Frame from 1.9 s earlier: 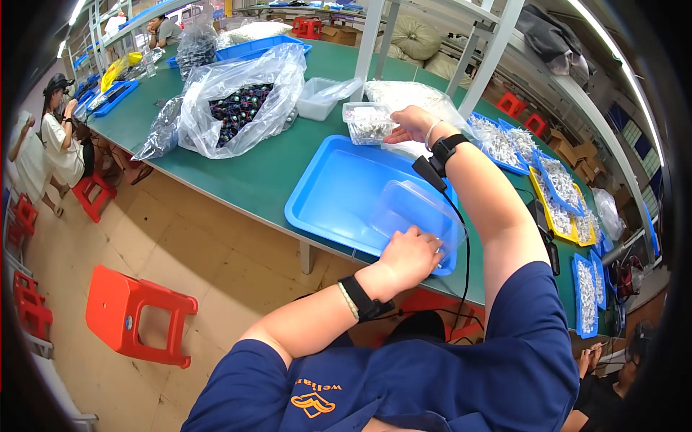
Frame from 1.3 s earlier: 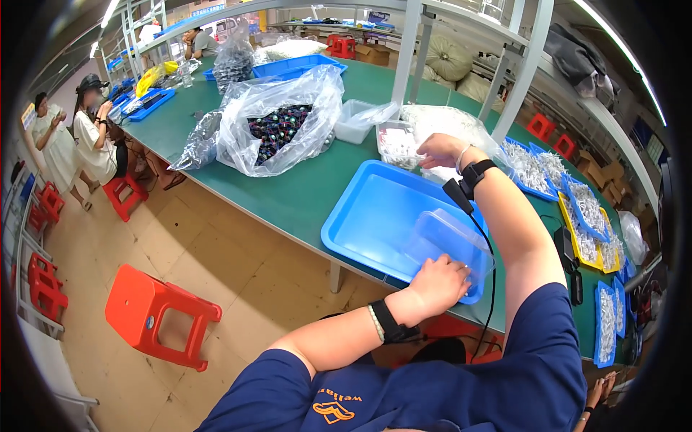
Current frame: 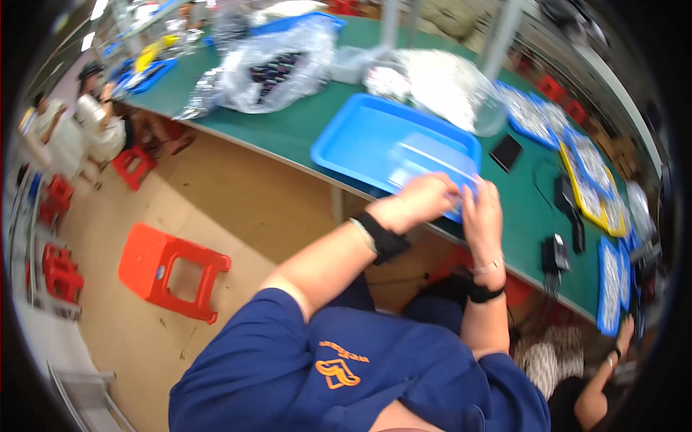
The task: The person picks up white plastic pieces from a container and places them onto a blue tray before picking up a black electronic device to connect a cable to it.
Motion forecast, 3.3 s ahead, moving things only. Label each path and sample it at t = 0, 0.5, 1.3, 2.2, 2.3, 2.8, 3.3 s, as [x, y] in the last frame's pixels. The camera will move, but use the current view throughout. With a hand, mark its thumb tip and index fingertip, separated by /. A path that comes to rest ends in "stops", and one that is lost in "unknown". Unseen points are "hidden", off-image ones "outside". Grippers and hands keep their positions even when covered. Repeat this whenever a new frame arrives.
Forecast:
empty clear plastic container: [435, 167] [426, 166] [451, 151] [518, 185] [520, 189] [524, 193] [524, 193]
left hand: [454, 201]/[457, 193] [410, 184]/[430, 180] [412, 174]/[425, 171] [432, 189]/[433, 180] [434, 194]/[429, 184] [419, 181]/[417, 179] [425, 195]/[420, 184]
right hand: [466, 190]/[473, 177] [457, 194]/[464, 178] [478, 184]/[484, 171] [526, 206]/[536, 206] [526, 207]/[542, 206] [535, 213]/[568, 206] [434, 219]/[444, 199]

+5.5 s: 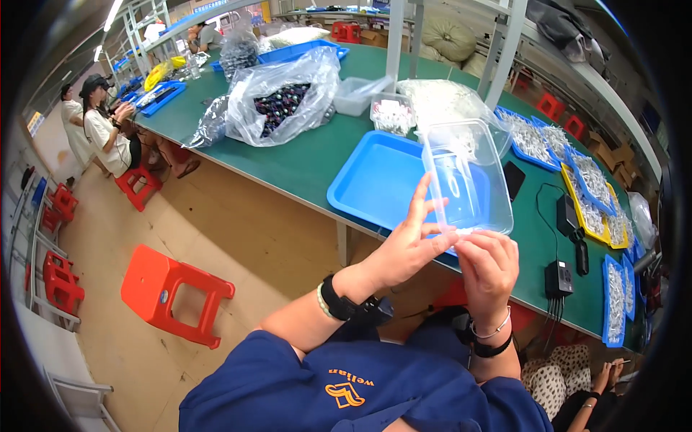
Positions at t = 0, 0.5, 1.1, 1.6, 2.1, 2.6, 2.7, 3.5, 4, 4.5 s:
empty clear plastic container: [467, 178] [310, 152] [316, 152] [338, 139] [352, 122] stops
translucent container with lid: [356, 96] [356, 96] [356, 96] [356, 96] [356, 96] [356, 93] [356, 93] [351, 93] [351, 75] [355, 78]
large blue tray: [402, 189] [402, 189] [409, 196] [425, 199] stops
left hand: [453, 235]/[427, 177] [278, 152]/[284, 156] [282, 149]/[284, 154] [307, 132]/[301, 142] [324, 117]/[312, 102] [339, 98]/[340, 92] [339, 101]/[342, 95] [332, 96]/[331, 92] [333, 88]/[330, 82] [329, 94]/[325, 86]
right hand: [463, 247]/[463, 241] [458, 260]/[463, 239] [459, 262]/[469, 253] [473, 265]/[486, 261] [471, 268]/[486, 264] [468, 270]/[483, 267] [468, 272]/[482, 267] [468, 276]/[481, 271] [467, 274]/[482, 269] [469, 269]/[482, 265]

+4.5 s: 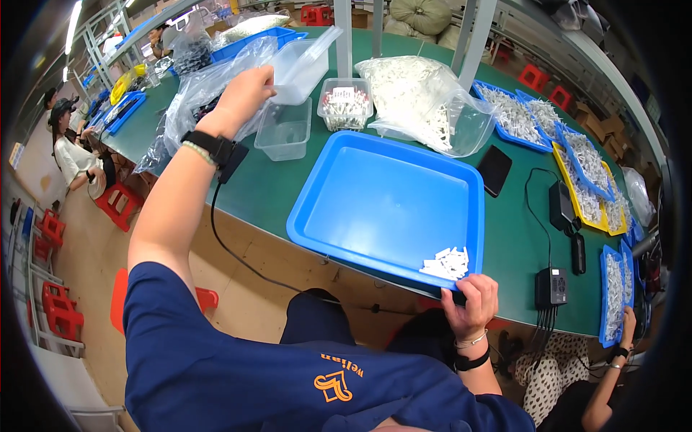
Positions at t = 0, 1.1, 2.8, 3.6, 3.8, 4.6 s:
translucent container with lid: [299, 70] [293, 125] [299, 97] stops
large blue tray: [389, 210] [391, 210] [395, 205] [398, 200] [403, 196] [395, 194]
left hand: [272, 93]/[266, 85] [278, 147]/[278, 141] [331, 227]/[325, 197] [340, 215]/[330, 192] [390, 248]/[385, 221] [408, 269]/[414, 232]
right hand: [445, 285]/[460, 282] [448, 282]/[462, 280] [454, 280]/[465, 278] [449, 269]/[461, 261] [441, 266]/[451, 251] [411, 252]/[432, 231]

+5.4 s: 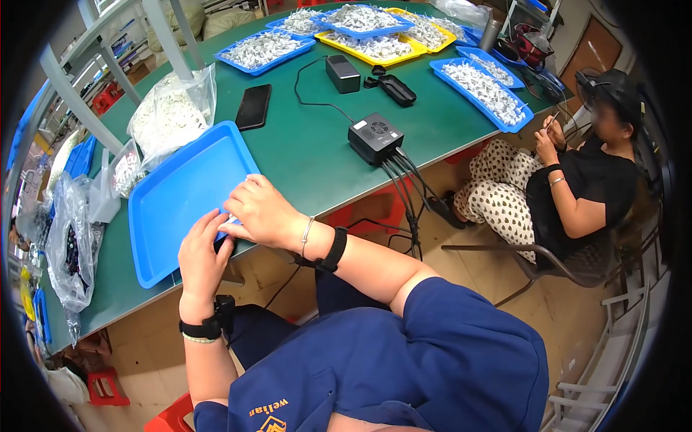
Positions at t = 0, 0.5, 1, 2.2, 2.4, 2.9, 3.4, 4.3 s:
black electronic box with fan and cables: [375, 138] [375, 138] [375, 138] [375, 138] [375, 138] [375, 138] [375, 138] [363, 161]
left hand: [230, 236]/[223, 217] [222, 240]/[218, 224] [226, 291]/[219, 279] [242, 299]/[236, 297] [244, 299]/[238, 294] [232, 301]/[224, 287] [245, 297]/[243, 287] [328, 227]/[333, 200]
right hand: [224, 229]/[230, 207] [228, 224]/[236, 214] [235, 223]/[237, 219] [245, 296]/[245, 290] [244, 287]/[247, 284] [230, 215]/[226, 202] [335, 143]/[358, 107] [361, 182]/[361, 127]

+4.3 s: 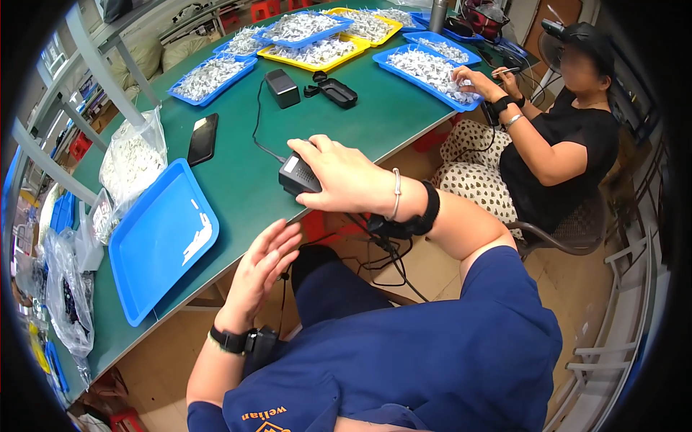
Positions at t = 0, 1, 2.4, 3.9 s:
black electronic box with fan and cables: [303, 176] [281, 164] [282, 172] [328, 219]
dark gray power bank: [281, 89] [281, 89] [291, 122] [315, 182]
left hand: [276, 249]/[282, 220] [281, 172]/[289, 168] [275, 175]/[286, 169] [313, 237]/[332, 206]
right hand: [305, 198]/[296, 143] [299, 91]/[312, 69] [300, 140]/[310, 119] [367, 232]/[345, 186]

